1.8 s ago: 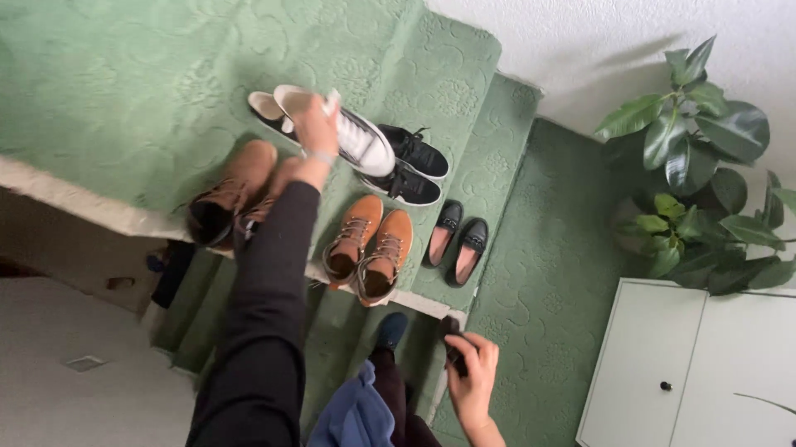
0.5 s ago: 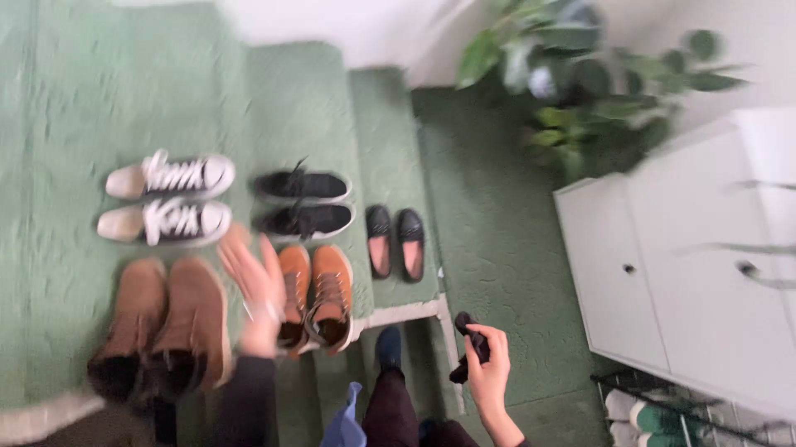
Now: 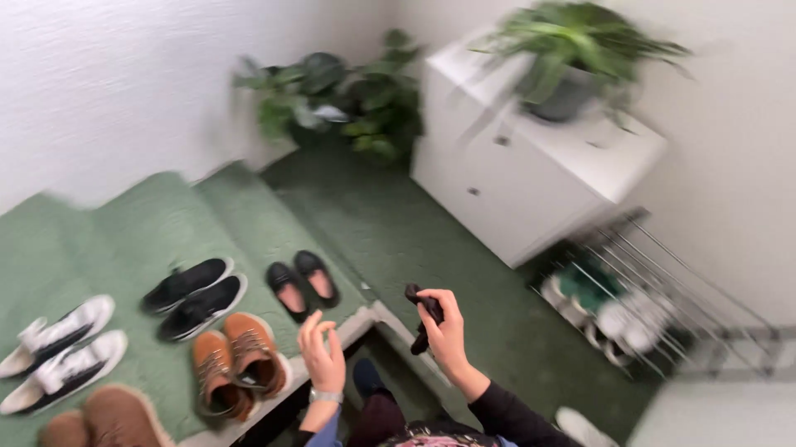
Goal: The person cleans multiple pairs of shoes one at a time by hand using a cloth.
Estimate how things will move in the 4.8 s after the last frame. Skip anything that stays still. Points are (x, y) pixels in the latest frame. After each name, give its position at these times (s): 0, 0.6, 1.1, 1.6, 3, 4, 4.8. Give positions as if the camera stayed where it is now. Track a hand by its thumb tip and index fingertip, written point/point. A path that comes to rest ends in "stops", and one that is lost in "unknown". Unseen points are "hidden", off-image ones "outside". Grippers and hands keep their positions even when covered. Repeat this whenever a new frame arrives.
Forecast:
black cloth: (424, 310) (596, 394) (650, 394) (671, 412) (678, 408) (632, 393) (711, 411)
green sneaker: (587, 293) (587, 293) (587, 293) (587, 293) (587, 293) (603, 266) (600, 353)
left hand: (330, 332)/(332, 325) (481, 374)/(488, 384) (544, 386)/(549, 403) (568, 375)/(574, 391) (642, 303)/(647, 278) (649, 251)/(655, 250) (645, 349)/(654, 347)
right hand: (422, 305)/(418, 298) (591, 388)/(594, 380) (644, 390)/(648, 381) (671, 408)/(670, 401) (679, 400)/(669, 400) (627, 386)/(624, 384) (712, 405)/(711, 414)

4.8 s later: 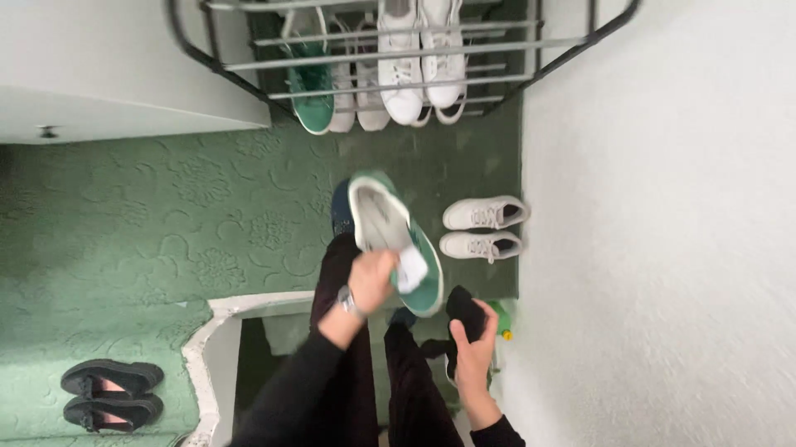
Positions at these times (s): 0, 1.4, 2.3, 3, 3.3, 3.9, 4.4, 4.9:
black cloth: (463, 315) outside outside outside outside outside outside (390, 417)
green sneaker: (397, 243) outside (211, 401) (154, 310) (158, 305) (166, 309) stops
left hand: (390, 268)/(394, 263) outside (167, 436)/(157, 446) (137, 319)/(131, 333) (148, 310)/(139, 324) (222, 389)/(203, 383) (276, 407)/(278, 402) (294, 323)/(280, 303)
right hand: (454, 320)/(472, 306) outside outside outside/(270, 446) outside/(270, 443) outside outside (389, 419)/(394, 406)

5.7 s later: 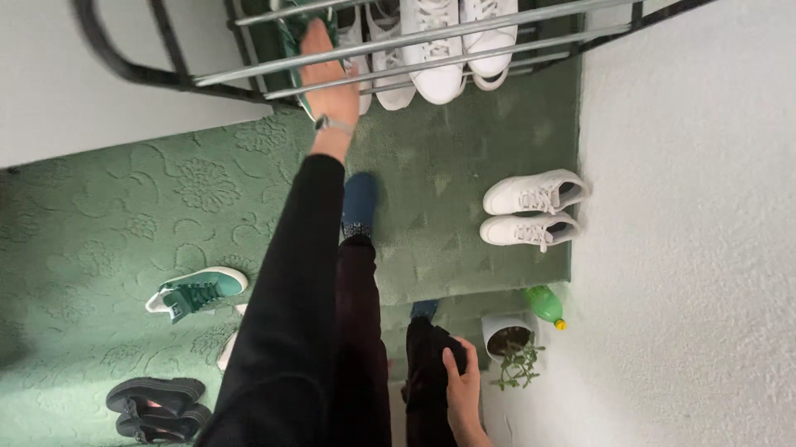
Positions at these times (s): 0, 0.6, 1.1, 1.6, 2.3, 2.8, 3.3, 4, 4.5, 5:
black cloth: (453, 354) (452, 359) (488, 432) outside outside outside outside outside outside outside
green sneaker: (305, 43) (363, 80) (393, 334) outside outside outside outside outside outside outside
left hand: (354, 63)/(318, 23) (379, 109)/(364, 101) (396, 327)/(389, 331) outside outside outside outside outside outside outside
right hand: (449, 347)/(451, 341) (447, 357)/(449, 346) (486, 436)/(494, 410) outside outside outside outside outside outside outside

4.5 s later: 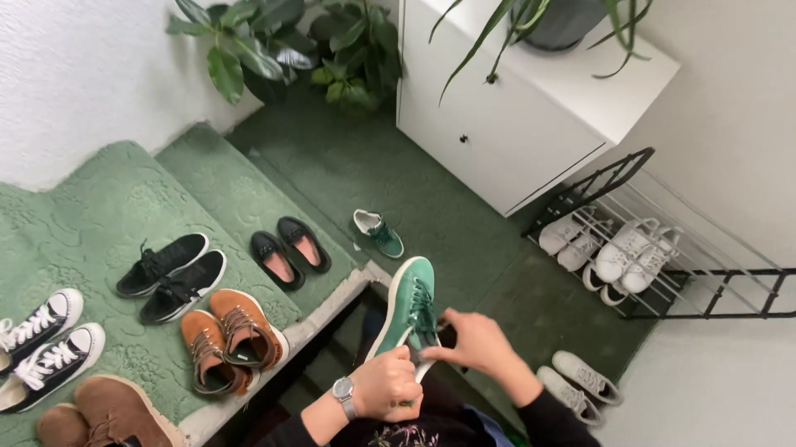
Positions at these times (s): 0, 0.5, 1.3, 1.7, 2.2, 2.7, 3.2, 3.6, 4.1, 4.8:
black cloth: (445, 333) (404, 310) (373, 293) (346, 278) (360, 277) (417, 343) (456, 367) (542, 410) (546, 401) (558, 372)
green sneaker: (378, 233) (378, 233) (361, 212) (363, 211) stops
green sneaker: (405, 323) (403, 313) (379, 259) (362, 248) (359, 239) stops
left hand: (418, 394)/(400, 399) (378, 352)/(375, 340) (364, 219)/(355, 211) (366, 209)/(361, 212) (361, 232)/(357, 213) (374, 321)/(382, 315) (403, 325)/(407, 322) (478, 354)/(483, 355) (562, 302)/(569, 303) (596, 258)/(606, 236)
right hand: (421, 355)/(444, 329) (409, 347)/(412, 354) (373, 268)/(373, 280) (351, 255)/(350, 265) (364, 263)/(359, 269) (427, 329)/(421, 338) (470, 354)/(460, 357) (560, 403)/(547, 401) (567, 395)/(552, 396) (579, 365)/(561, 369)

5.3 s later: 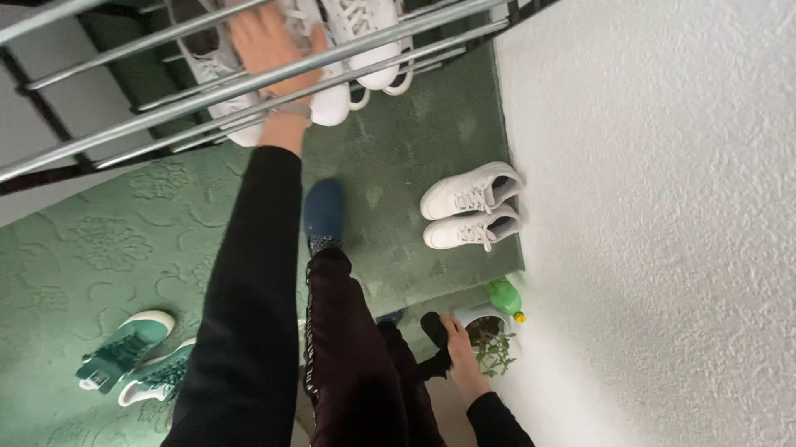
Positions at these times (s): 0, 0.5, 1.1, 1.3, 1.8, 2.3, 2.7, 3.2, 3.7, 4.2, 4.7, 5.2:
black cloth: (435, 341) (432, 349) (451, 362) (473, 374) outside outside outside hidden outside outside outside outside
white leather sneaker: (317, 62) (338, 115) (362, 179) (397, 267) outside outside outside outside outside outside outside outside
right hand: (443, 316)/(438, 316) (441, 324)/(436, 324) (461, 337)/(457, 333) (495, 348)/(488, 337) outside outside outside unknown

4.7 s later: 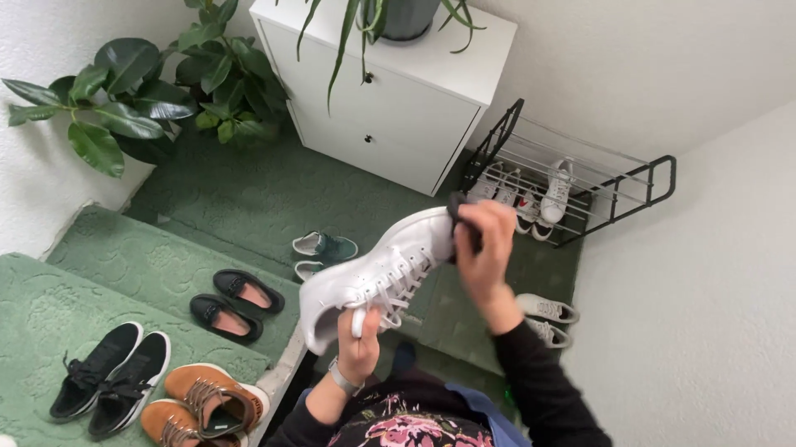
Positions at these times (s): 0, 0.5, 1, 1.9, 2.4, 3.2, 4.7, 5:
black cloth: (461, 221) (462, 255) (411, 262) (410, 328) (371, 307) (373, 322) (551, 319) (547, 298)
white leather sneaker: (379, 276) (402, 296) (382, 290) (349, 324) (315, 315) (300, 316) (268, 277) (268, 277)
left hand: (376, 310)/(383, 301) (379, 330)/(382, 306) (369, 332)/(360, 321) (343, 324)/(332, 329) (309, 323)/(302, 334) (291, 323)/(283, 333) (504, 236)/(504, 234) (542, 200)/(537, 187)
right hand: (460, 225)/(460, 215) (463, 265)/(464, 254) (414, 271)/(413, 261) (407, 325)/(407, 317) (368, 306)/(371, 301) (368, 319)/(371, 315) (558, 302)/(555, 314) (556, 285)/(548, 295)

